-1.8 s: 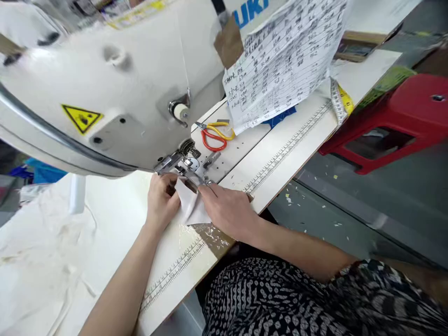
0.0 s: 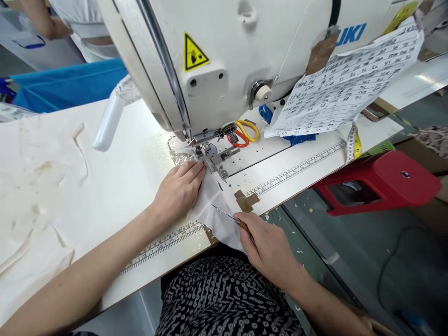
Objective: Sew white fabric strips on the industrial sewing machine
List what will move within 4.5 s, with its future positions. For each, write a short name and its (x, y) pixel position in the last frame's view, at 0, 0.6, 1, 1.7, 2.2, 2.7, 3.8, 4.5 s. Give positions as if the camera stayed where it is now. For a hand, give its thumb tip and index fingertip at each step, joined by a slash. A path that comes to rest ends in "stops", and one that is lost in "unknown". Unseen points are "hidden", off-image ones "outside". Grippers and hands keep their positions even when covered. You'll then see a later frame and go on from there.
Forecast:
wooden-handled awl: (235, 220) (232, 215) (229, 208) (222, 199) (215, 190) (226, 204) (250, 199) (251, 196)
white fabric strip: (218, 211) (218, 208) (220, 205) (216, 193) (207, 189) (209, 186) (181, 156) (176, 150)
left hand: (199, 181)/(210, 169) (200, 182)/(207, 166) (201, 183)/(208, 164) (205, 188)/(211, 168) (196, 177)/(202, 163) (207, 185)/(209, 169) (206, 188)/(209, 170) (205, 185)/(206, 167)
right hand: (245, 225)/(232, 222) (241, 220)/(230, 217) (237, 215)/(228, 210) (230, 203)/(223, 200) (219, 198)/(214, 192) (230, 211)/(223, 206) (252, 205)/(246, 204) (252, 201)/(248, 196)

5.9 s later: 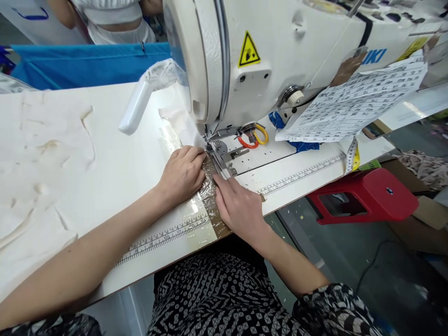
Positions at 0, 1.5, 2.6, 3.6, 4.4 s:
wooden-handled awl: hidden (113, 171) (331, 286) (324, 283) (311, 272)
white fabric strip: hidden (14, 215) (230, 230) (240, 226) (240, 218)
left hand: (203, 165)/(209, 156) (59, 229)/(76, 216) (201, 196)/(198, 174) (218, 184)/(213, 162) (218, 178)/(215, 163)
right hand: (218, 188)/(214, 175) (96, 186)/(87, 178) (324, 294)/(307, 294) (313, 283)/(296, 282) (304, 272)/(285, 272)

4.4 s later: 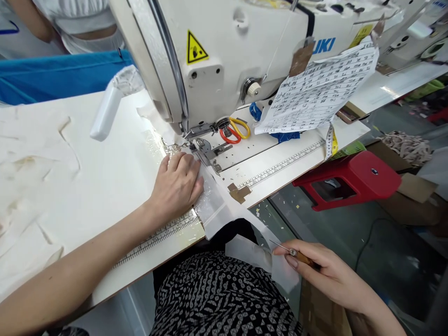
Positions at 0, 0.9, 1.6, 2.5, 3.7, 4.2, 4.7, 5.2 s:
wooden-handled awl: (294, 253) (268, 231) (245, 210) (234, 204) (221, 201) (220, 223) (222, 189) hidden
white fabric strip: (225, 211) (228, 199) (228, 199) (214, 204) (207, 189) (206, 229) (206, 179) (203, 171)
left hand: (202, 176)/(199, 162) (201, 176)/(200, 161) (202, 176)/(202, 162) (195, 172)/(198, 159) (197, 174)/(200, 160) (189, 162)/(193, 159) (194, 158)/(192, 157) (193, 158)/(193, 156)
right hand: (288, 253)/(272, 257) (263, 236)/(251, 238) (244, 215)/(228, 215) (226, 209)/(218, 209) (220, 210)/(211, 212) (214, 232)/(193, 219) (222, 196)/(218, 186) (215, 177)/(208, 171)

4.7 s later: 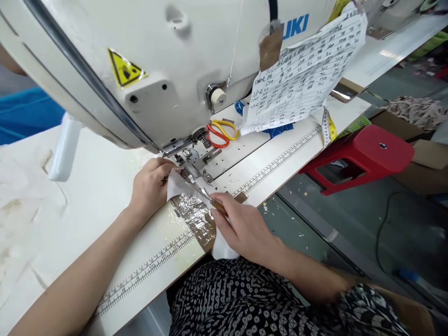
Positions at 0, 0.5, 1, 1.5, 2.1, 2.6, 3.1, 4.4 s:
wooden-handled awl: (214, 203) hidden hidden hidden hidden (230, 244) (238, 255) (239, 219)
white fabric strip: (196, 193) (193, 185) (191, 184) (190, 186) (192, 187) (215, 222) (219, 229) (219, 232)
left hand: (180, 173)/(179, 171) (179, 173)/(180, 170) (178, 172)/(179, 169) (178, 172)/(179, 169) (177, 171)/(180, 171) (178, 183)/(186, 176) (180, 192)/(189, 174) (180, 184)/(185, 170)
right hand: (213, 211)/(210, 199) (205, 190)/(198, 183) (205, 189)/(198, 184) (204, 188)/(198, 182) (204, 187)/(197, 182) (238, 247)/(225, 247) (245, 257)/(228, 259) (233, 226)/(225, 225)

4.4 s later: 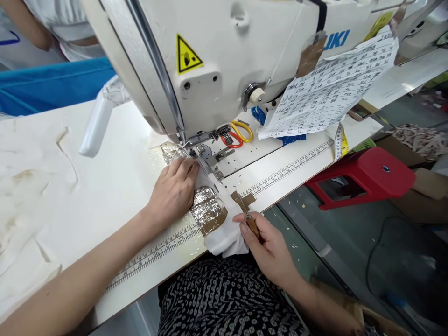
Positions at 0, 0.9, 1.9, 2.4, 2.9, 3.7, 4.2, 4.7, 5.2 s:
wooden-handled awl: (249, 218) (230, 198) (214, 188) (180, 223) hidden hidden hidden hidden hidden
white fabric strip: (227, 229) (215, 219) (205, 208) (193, 189) stops
left hand: (192, 177)/(198, 164) (188, 177)/(200, 170) (189, 178)/(195, 166) (192, 163)/(192, 165) (190, 163)/(191, 166) (190, 164)/(191, 165) (189, 164)/(189, 165) (189, 163)/(188, 165) (185, 168)/(191, 162)
right hand: (242, 224)/(233, 222) (227, 205)/(218, 204) (214, 196)/(207, 195) (193, 224)/(174, 214) (215, 185)/(210, 179) stops

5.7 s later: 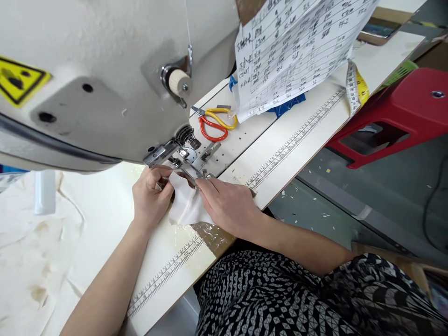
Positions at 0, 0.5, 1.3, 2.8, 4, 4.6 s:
wooden-handled awl: hidden (224, 223) (228, 220) (210, 205) (229, 216) (245, 202)
white fabric strip: (188, 203) (205, 220) (211, 221) (204, 211) (201, 203) (161, 175)
left hand: (169, 178)/(171, 179) (181, 192)/(191, 181) (185, 195)/(188, 177) (189, 200)/(192, 178) (194, 199)/(194, 179) (195, 202)/(195, 181)
right hand: (207, 191)/(199, 186) (233, 227)/(223, 221) (236, 225)/(227, 221) (217, 210)/(211, 206) (236, 223)/(228, 217) (248, 210)/(243, 207)

